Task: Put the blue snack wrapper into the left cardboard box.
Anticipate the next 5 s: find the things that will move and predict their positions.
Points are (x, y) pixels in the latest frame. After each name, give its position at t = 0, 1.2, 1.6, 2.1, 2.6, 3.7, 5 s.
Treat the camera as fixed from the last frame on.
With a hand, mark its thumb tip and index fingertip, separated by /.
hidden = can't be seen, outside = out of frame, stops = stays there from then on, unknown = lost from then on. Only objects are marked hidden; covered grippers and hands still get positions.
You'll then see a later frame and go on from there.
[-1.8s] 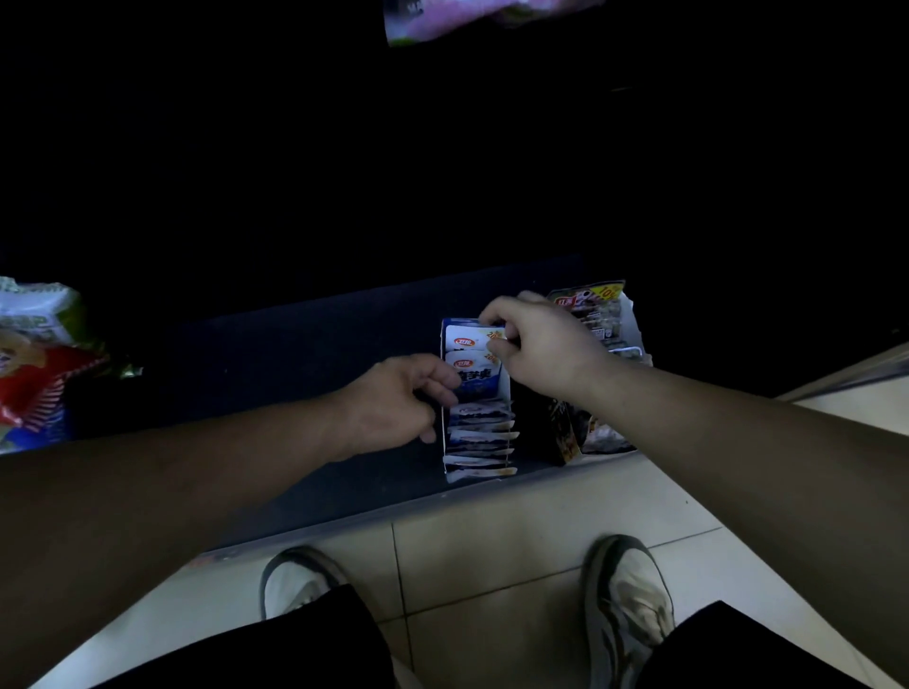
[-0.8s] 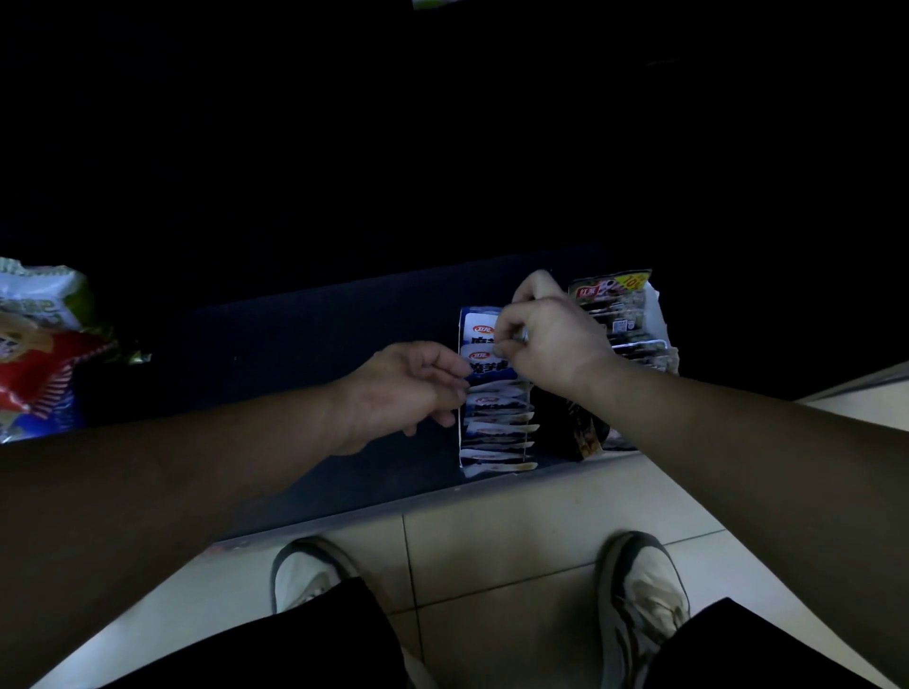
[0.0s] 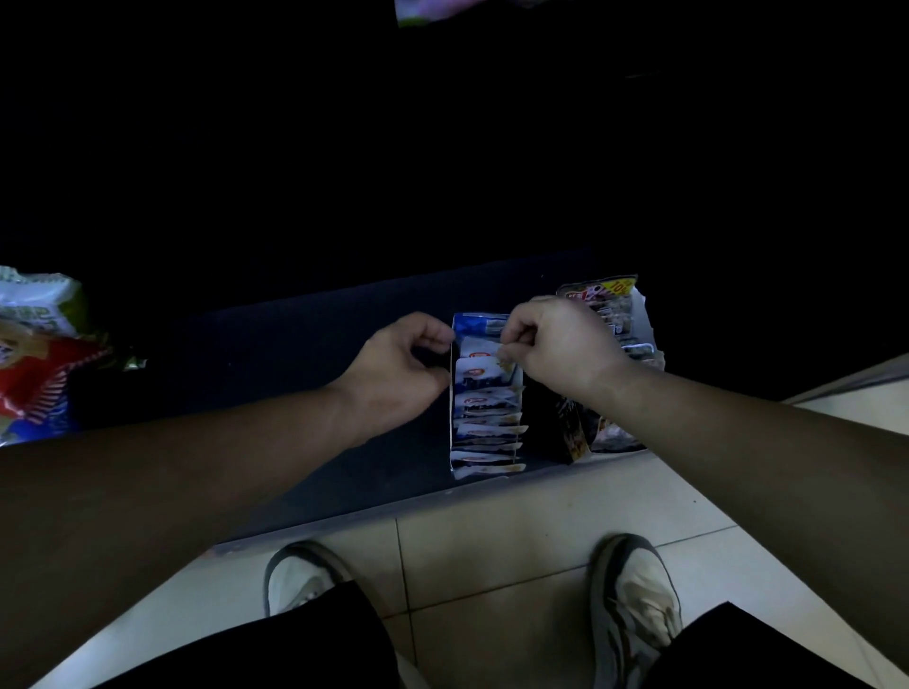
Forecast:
blue and white snack packet: (479, 325) (479, 325) (478, 339) (480, 331) (458, 319) (513, 295) (473, 348)
left hand: (443, 374)/(455, 342) (447, 394)/(471, 389) (448, 403)/(479, 389) (445, 392)/(473, 384) (449, 291)/(469, 313) (472, 281)/(451, 271) (461, 490)/(499, 473)
right hand: (498, 351)/(508, 353) (511, 331)/(510, 332) (493, 329)/(491, 299) (496, 307)/(498, 306) (484, 316)/(485, 316) (520, 269)/(574, 245) (513, 380)/(500, 372)

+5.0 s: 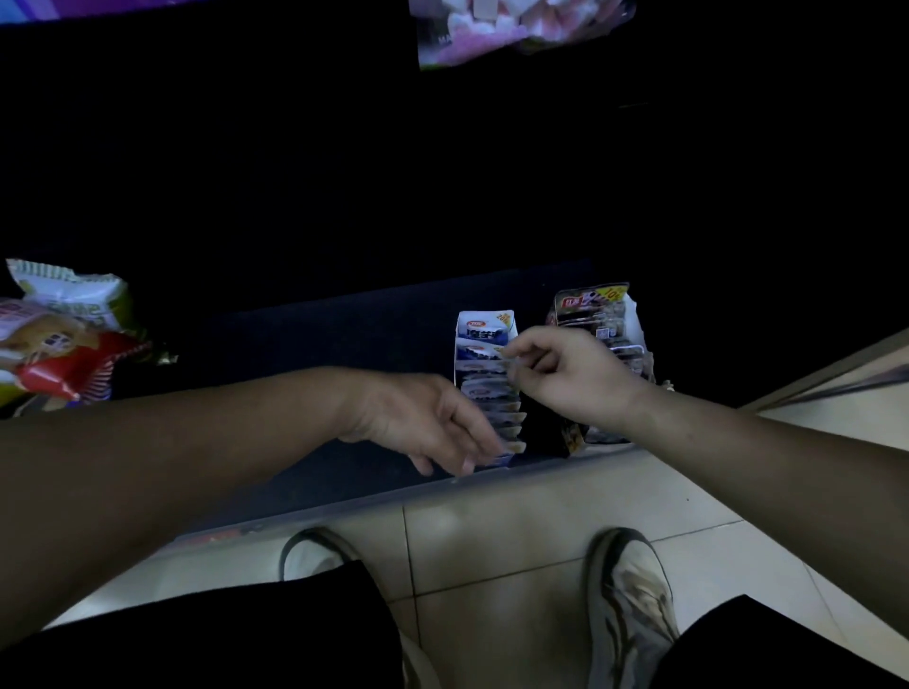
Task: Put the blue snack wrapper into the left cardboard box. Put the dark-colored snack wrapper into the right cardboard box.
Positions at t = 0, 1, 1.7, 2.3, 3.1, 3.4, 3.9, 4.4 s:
cardboard box of blue and white snack packets: (489, 391) (480, 390) (486, 382) (491, 383) (463, 399) (460, 399) (462, 377) (462, 377)
cardboard box of dark snack packets: (608, 344) (608, 344) (608, 344) (630, 383) (543, 388) (541, 393) (560, 390) (560, 390)
bunch of dark snack packets: hidden (638, 408) (638, 408) (638, 408) (638, 408) (638, 408) (547, 428) (578, 465)
left hand: (466, 465)/(500, 453) (467, 413)/(474, 381) (456, 379)/(458, 357) (515, 460)/(512, 437) (489, 490)/(493, 444) (466, 482)/(476, 454) (510, 449)/(503, 419) (546, 478)/(560, 471)
right hand: (513, 372)/(502, 365) (491, 369)/(487, 337) (521, 372)/(520, 346) (589, 470)/(578, 431) (500, 492)/(482, 462) (507, 480)/(487, 465) (594, 423)/(586, 417) (583, 419)/(576, 438)

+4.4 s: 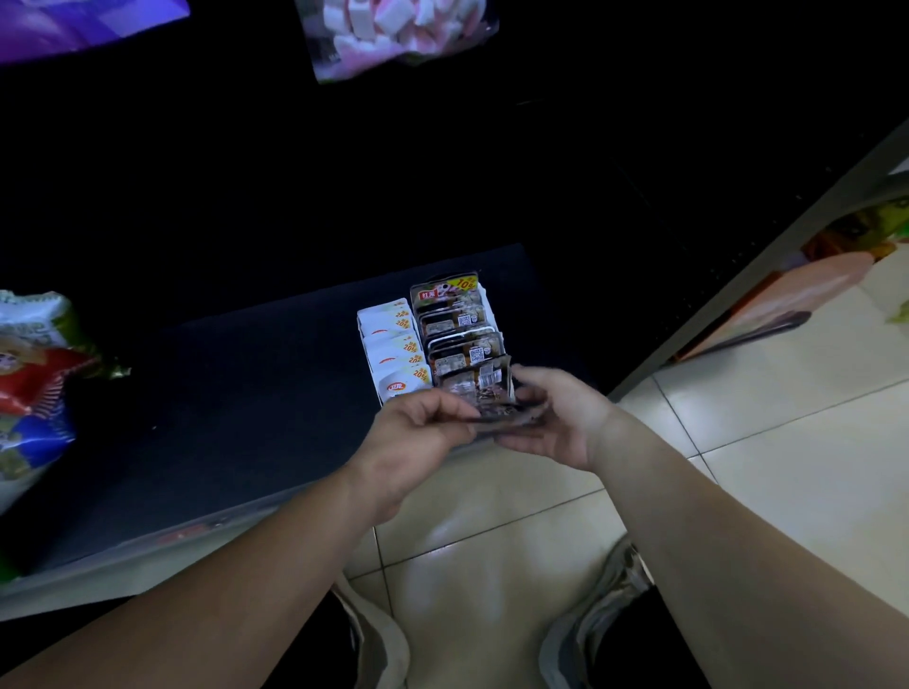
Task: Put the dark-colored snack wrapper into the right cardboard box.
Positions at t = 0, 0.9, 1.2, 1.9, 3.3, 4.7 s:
bunch of dark snack packets: (497, 418) (471, 387) (478, 388) (487, 395) (477, 391) (486, 381)
left hand: (469, 431)/(478, 422) (422, 401)/(453, 400) (434, 417)/(460, 418) (460, 390)/(460, 393) (488, 418)/(467, 413) (483, 370)/(475, 352)
right hand: (504, 380)/(502, 399) (489, 387)/(495, 378) (512, 393)/(500, 383) (529, 392)/(514, 374) (478, 346)/(491, 346) (495, 357)/(481, 345)

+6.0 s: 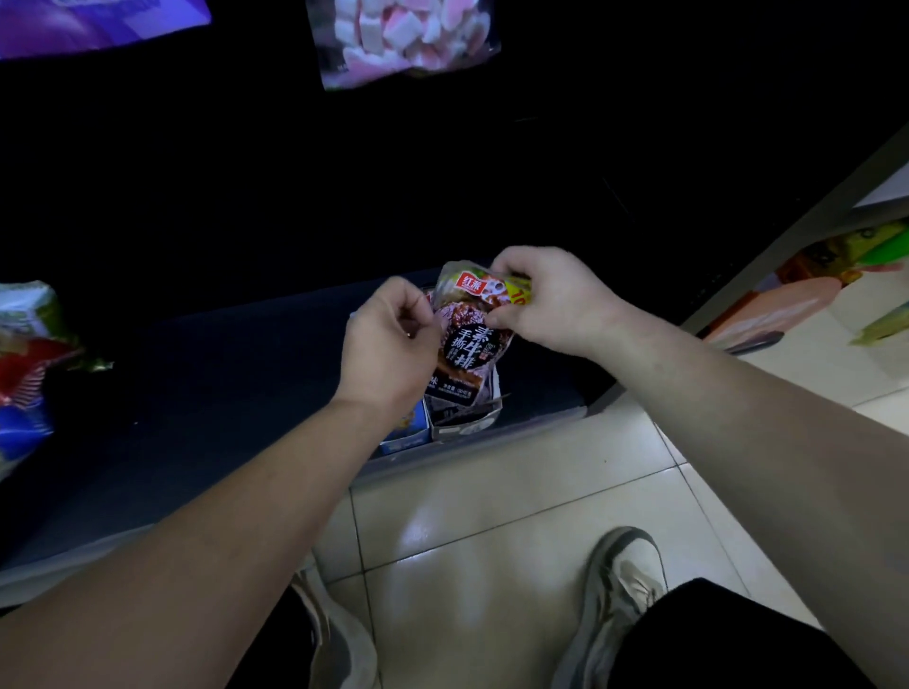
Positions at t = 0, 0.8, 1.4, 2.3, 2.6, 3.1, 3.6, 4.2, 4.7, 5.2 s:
bunch of dark snack packets: (470, 332) (466, 348) (461, 335) (467, 406) (467, 406) (467, 406) (467, 406) hidden hidden hidden
bunch of dark snack packets: hidden hidden hidden (456, 373) (451, 372) (454, 383) (468, 328) (474, 408) (480, 392) (489, 319)
left hand: (443, 317)/(428, 323) (423, 381)/(422, 358) (425, 433)/(435, 412) (424, 423)/(452, 399) (424, 423)/(449, 399) (425, 430)/(448, 405) (421, 416)/(442, 402) (446, 417)/(450, 401) (453, 405)/(426, 399) (455, 404)/(439, 415)
right hand: (488, 316)/(487, 285) (489, 316)/(488, 305) (482, 303)/(482, 289) (492, 348)/(478, 343) (471, 367)/(463, 340) (471, 387)/(473, 375) (497, 307)/(501, 308) (499, 373)/(509, 370) (489, 367)/(491, 340) (509, 293)/(512, 285)

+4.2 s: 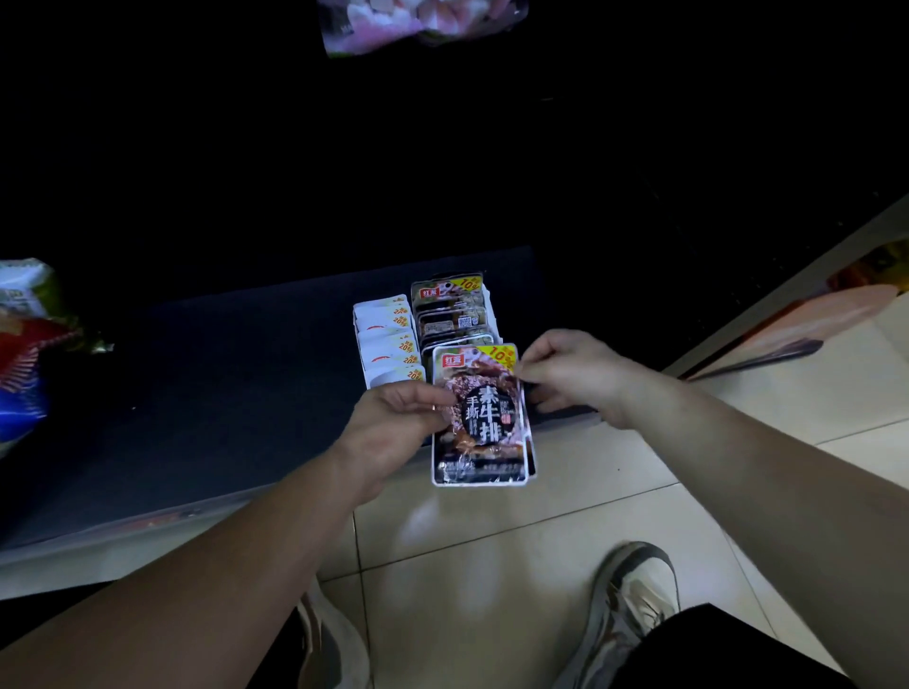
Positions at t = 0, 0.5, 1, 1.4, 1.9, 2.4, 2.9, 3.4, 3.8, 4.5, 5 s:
bunch of dark snack packets: (480, 413) (487, 397) (500, 318) (469, 363) (464, 390) hidden hidden hidden hidden hidden hidden
dark snack packet: hidden hidden hidden hidden (456, 359) (451, 363) (461, 364) (466, 369) (463, 394) (477, 387) (498, 332)
dark snack packet: hidden hidden hidden hidden hidden hidden (458, 362) (463, 366) (460, 393) (469, 388) (428, 383)
left hand: (449, 421)/(455, 405) (457, 408)/(429, 401) (460, 408)/(442, 419) (441, 419)/(437, 405) (446, 398)/(459, 382) (450, 400)/(459, 398) (451, 403)/(463, 397) (435, 402)/(447, 395) (447, 388)/(452, 384) (442, 398)/(442, 392) (423, 366)/(444, 380)
right hand: (509, 377)/(521, 373) (499, 370)/(502, 340) (524, 290)/(527, 281) (504, 339)/(496, 336) (489, 393)/(480, 389) (463, 362)/(451, 330) (485, 331)/(478, 333) (487, 355)/(481, 351) (494, 416)/(487, 401) (491, 348)/(487, 341) (520, 311)/(523, 300)

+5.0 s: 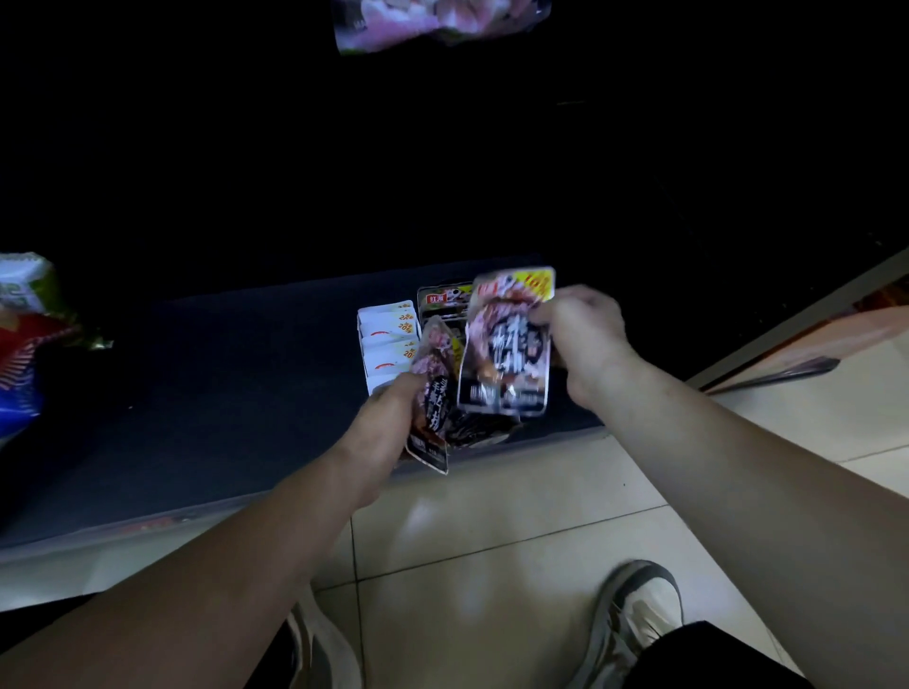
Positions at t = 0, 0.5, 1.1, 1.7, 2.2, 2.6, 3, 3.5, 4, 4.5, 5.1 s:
dark snack packet: (507, 342) (469, 357) (480, 370) hidden hidden hidden hidden hidden hidden hidden hidden
dark snack packet: (433, 393) (390, 381) (426, 334) (480, 354) (474, 383) (482, 393) hidden hidden hidden hidden hidden
dark snack packet: hidden hidden hidden hidden (463, 362) (463, 362) (457, 367) (466, 354) (499, 397) (506, 279) (480, 380)
left hand: (429, 376)/(450, 390) (369, 377)/(387, 383) (406, 361)/(396, 350) (448, 368)/(449, 375) (450, 382)/(459, 383) (449, 386)/(461, 394) (446, 393)/(452, 405) (448, 385)/(429, 363) (467, 408)/(466, 410) (437, 414)/(450, 406) (454, 391)/(467, 375)
right hand: (531, 322)/(535, 310) (493, 340)/(491, 338) (486, 378)/(468, 356) (497, 349)/(493, 340) (493, 365)/(486, 362) (503, 332)/(501, 332) (471, 351)/(468, 328) (487, 332)/(487, 336) (498, 354)/(514, 349) (521, 270)/(519, 252) (488, 361)/(471, 370)

